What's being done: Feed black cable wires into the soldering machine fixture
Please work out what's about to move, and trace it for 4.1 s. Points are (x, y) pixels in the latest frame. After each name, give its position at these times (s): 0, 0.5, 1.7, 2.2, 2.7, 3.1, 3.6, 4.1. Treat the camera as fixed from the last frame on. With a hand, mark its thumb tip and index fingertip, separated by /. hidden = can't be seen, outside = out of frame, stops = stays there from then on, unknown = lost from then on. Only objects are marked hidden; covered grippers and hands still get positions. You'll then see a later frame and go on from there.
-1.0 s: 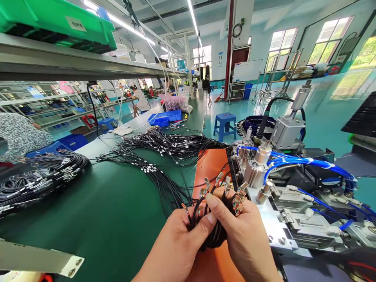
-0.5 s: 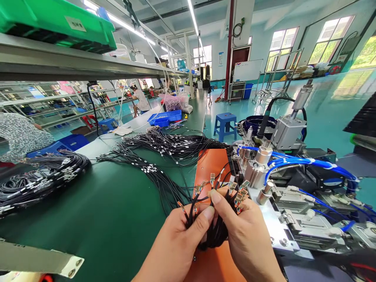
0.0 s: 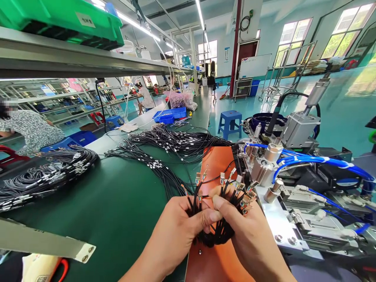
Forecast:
bundle of black cables: (197, 205) (198, 210) (210, 212) (208, 221) (210, 219) (215, 216) (202, 201) (201, 200)
left hand: (225, 212)/(216, 225) (234, 225)/(221, 239) (227, 228)/(224, 239) (219, 210)/(214, 238) (235, 250)/(232, 221) (246, 247)/(238, 192) (227, 213)/(225, 197) (224, 213)/(223, 201)
right hand: (216, 195)/(213, 203) (211, 202)/(209, 201) (212, 192)/(219, 210) (214, 193)/(218, 208) (216, 191)/(218, 203) (217, 188)/(219, 202) (213, 193)/(211, 190) (214, 193)/(212, 203)

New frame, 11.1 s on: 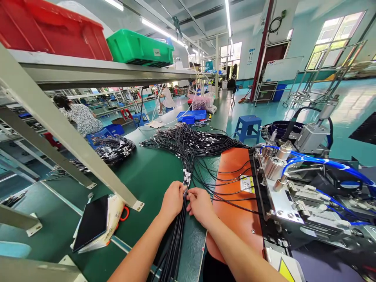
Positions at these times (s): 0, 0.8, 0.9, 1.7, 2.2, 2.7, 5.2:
bundle of black cables: (184, 202) (184, 201) (183, 202) (183, 202) (180, 201) (181, 200) (211, 141)
left hand: (184, 187)/(184, 191) (180, 187)/(181, 191) (181, 186)/(182, 191) (180, 188)/(180, 192) (189, 198)/(185, 198) (186, 192)/(184, 191) unknown

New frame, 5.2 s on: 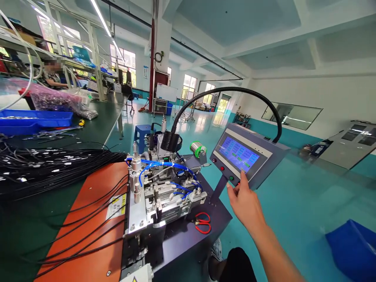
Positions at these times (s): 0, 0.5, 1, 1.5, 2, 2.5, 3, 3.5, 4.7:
bundle of black cables: (23, 176) (23, 176) outside outside outside outside outside outside outside

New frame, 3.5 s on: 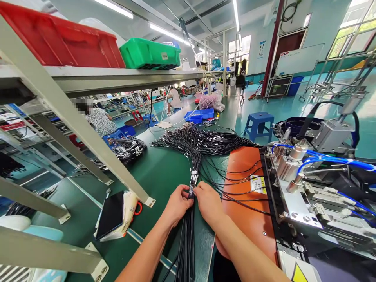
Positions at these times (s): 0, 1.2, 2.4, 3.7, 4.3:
bundle of black cables: (190, 204) (191, 205) (186, 203) (185, 198) (190, 208)
clear plastic wrap band: (192, 192) (192, 193) (189, 189) (188, 185) (196, 183)
left hand: (193, 203)/(190, 191) (191, 193)/(193, 197) (191, 202)/(187, 190) (188, 193)/(190, 192) (193, 188)/(194, 190)
right hand: (197, 192)/(193, 197) (196, 198)/(192, 194) (198, 191)/(194, 191) (196, 200)/(192, 202) (190, 191)/(189, 188)

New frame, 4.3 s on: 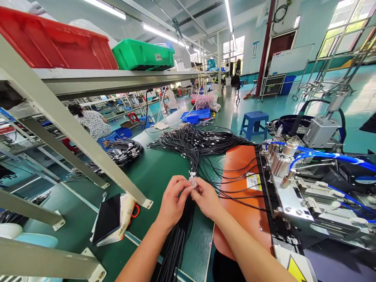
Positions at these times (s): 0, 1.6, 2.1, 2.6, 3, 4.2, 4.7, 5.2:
bundle of black cables: (188, 208) (188, 208) (188, 208) (185, 177) (178, 166) (198, 180) (198, 186) (203, 182)

